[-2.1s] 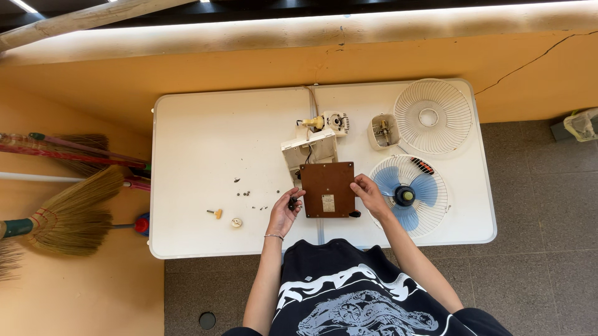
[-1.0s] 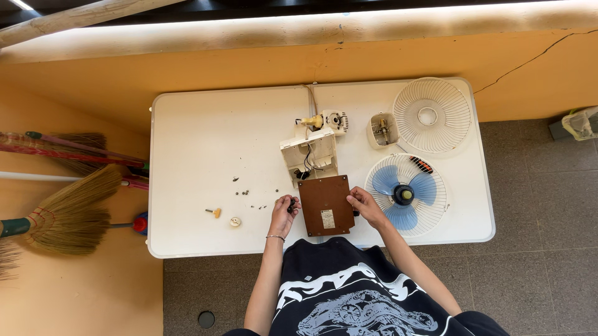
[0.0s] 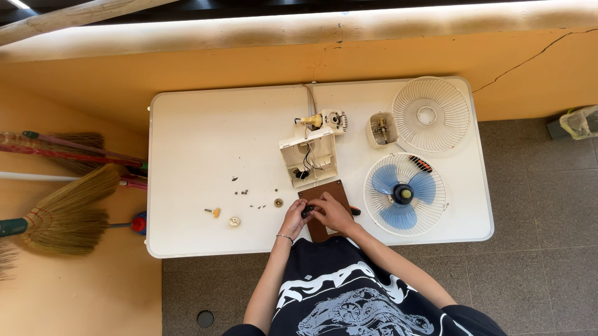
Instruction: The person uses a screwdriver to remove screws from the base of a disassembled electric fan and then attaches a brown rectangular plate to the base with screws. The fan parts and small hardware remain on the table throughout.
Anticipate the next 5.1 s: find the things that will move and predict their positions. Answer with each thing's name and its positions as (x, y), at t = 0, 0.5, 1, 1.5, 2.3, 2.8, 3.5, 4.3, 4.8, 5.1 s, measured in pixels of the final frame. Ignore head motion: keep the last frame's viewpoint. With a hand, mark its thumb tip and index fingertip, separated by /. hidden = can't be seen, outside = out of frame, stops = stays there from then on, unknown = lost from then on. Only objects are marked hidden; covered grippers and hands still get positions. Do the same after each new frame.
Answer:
black rubber foot: hidden hidden (317, 207) (340, 180) stops
right hand: (313, 213)/(309, 203) (315, 212)/(317, 206) (318, 207)/(318, 203) (336, 178)/(337, 176) (337, 181)/(337, 180) (338, 180)/(335, 177) (302, 218)/(298, 210) (330, 196)/(331, 193) (337, 187)/(338, 187) (341, 187)/(339, 187)

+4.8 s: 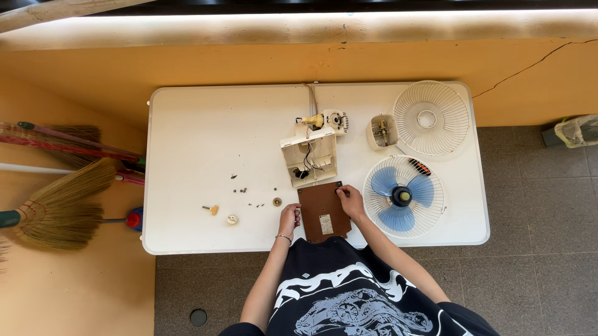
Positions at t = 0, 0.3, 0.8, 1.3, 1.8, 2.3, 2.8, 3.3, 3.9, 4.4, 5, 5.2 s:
black rubber foot: (339, 184) (342, 185) (345, 186) (353, 187) (351, 183) (354, 188) stops
left hand: (295, 205)/(301, 204) (300, 200)/(297, 197) (307, 198)/(306, 201) (311, 198)/(312, 198) (311, 197)/(311, 197) (305, 193)/(311, 194) (299, 202)/(306, 196) (298, 202)/(304, 196) (302, 200)/(306, 194) (305, 194)/(307, 192) (316, 196)/(315, 191) (318, 196)/(316, 191)
right hand: (337, 188)/(337, 188) (340, 188)/(339, 189) (350, 189)/(348, 188) (314, 192)/(312, 187) (313, 190)/(312, 187) (312, 188)/(311, 184) (317, 185)/(313, 181) (317, 193)/(313, 185) (310, 206)/(307, 199) (319, 195)/(320, 197) stops

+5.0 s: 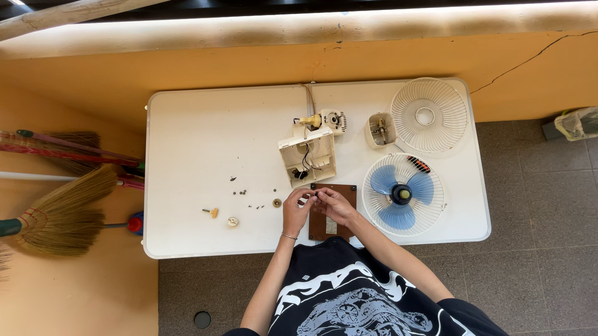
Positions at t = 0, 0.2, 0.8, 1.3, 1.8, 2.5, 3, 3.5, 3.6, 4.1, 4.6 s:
brown rectangular plate: (333, 214) (333, 214) (333, 214) (333, 214) (332, 211) (330, 198) (330, 197) (326, 196) (323, 193) (331, 197) (331, 198)
black rubber foot: (353, 188) (353, 188) (353, 188) hidden hidden (346, 173) (347, 172) (349, 170) stops
black rubber foot: (313, 186) (313, 186) (313, 186) (313, 186) (313, 187) (318, 167) (320, 165) (306, 169) (302, 167) (308, 168) (306, 169)
black rubber foot: hidden hidden (303, 203) (303, 219) (302, 222) (302, 219) (300, 219) (300, 223) (299, 223) (309, 227) (308, 228)
left hand: (315, 197)/(314, 192) (317, 197)/(315, 191) (313, 197)/(310, 192) (304, 216)/(304, 215) (303, 221)/(303, 220) (302, 219)/(302, 216) (299, 216)/(296, 213) (298, 219)/(299, 215) (297, 219)/(298, 215) (307, 224)/(308, 221) (298, 212)/(303, 209)
right hand: (321, 192)/(317, 194) (321, 193)/(317, 195) (320, 193)/(311, 194) (342, 187)/(340, 179) (336, 185)/(336, 185) (344, 173)/(343, 173) (345, 173)/(344, 173) (346, 163)/(341, 166) (353, 161)/(344, 163) (354, 170)/(349, 165) (352, 170)/(348, 165)

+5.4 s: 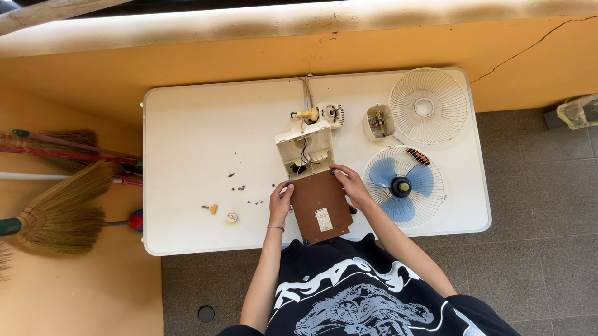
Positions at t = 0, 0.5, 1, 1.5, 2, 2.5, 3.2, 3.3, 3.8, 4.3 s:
brown rectangular plate: (319, 206) (284, 201) (239, 211) (264, 209) (279, 207) (286, 210) (293, 216) stops
black rubber foot: (333, 172) (287, 163) (231, 174) (263, 173) (289, 171) (297, 174) (301, 180) (302, 180) hidden hidden
black rubber foot: (285, 189) (244, 195) (200, 209) (224, 203) (241, 193) (250, 194) (257, 198) (259, 198) (259, 199) (263, 196)
black rubber foot: (306, 243) (283, 240) (248, 251) (266, 249) (271, 245) (276, 249) (282, 256) (283, 256) (283, 255) hidden
left hand: (292, 185)/(294, 183) (250, 190)/(251, 187) (201, 211)/(204, 207) (228, 201)/(231, 198) (246, 190)/(249, 186) (255, 191)/(258, 188) (264, 192)/(264, 192) (267, 189)/(264, 188) (305, 177)/(302, 177) (309, 178)/(305, 176)
right hand: (336, 172)/(330, 167) (333, 182)/(327, 183) (311, 210)/(307, 204) (310, 206)/(300, 199) (314, 205)/(310, 199) (308, 180)/(307, 180) (306, 179)/(306, 178) (306, 180)/(306, 179) (309, 179)/(309, 178) (311, 176)/(304, 179)

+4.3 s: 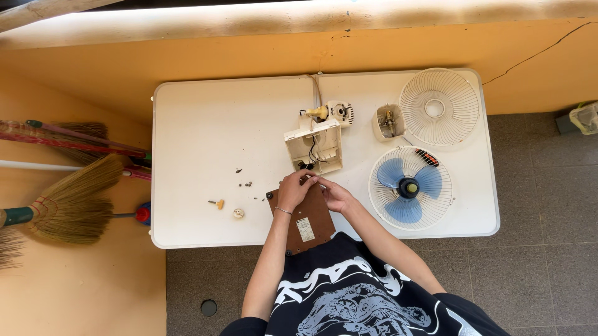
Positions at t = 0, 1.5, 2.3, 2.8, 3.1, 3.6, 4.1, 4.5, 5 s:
left hand: (317, 178)/(313, 176) (322, 180)/(314, 179) (324, 181)/(315, 180) (327, 181)/(318, 180) stops
right hand: (318, 176)/(311, 178) (322, 180)/(314, 179) (324, 179)/(315, 180) (327, 180)/(317, 180) stops

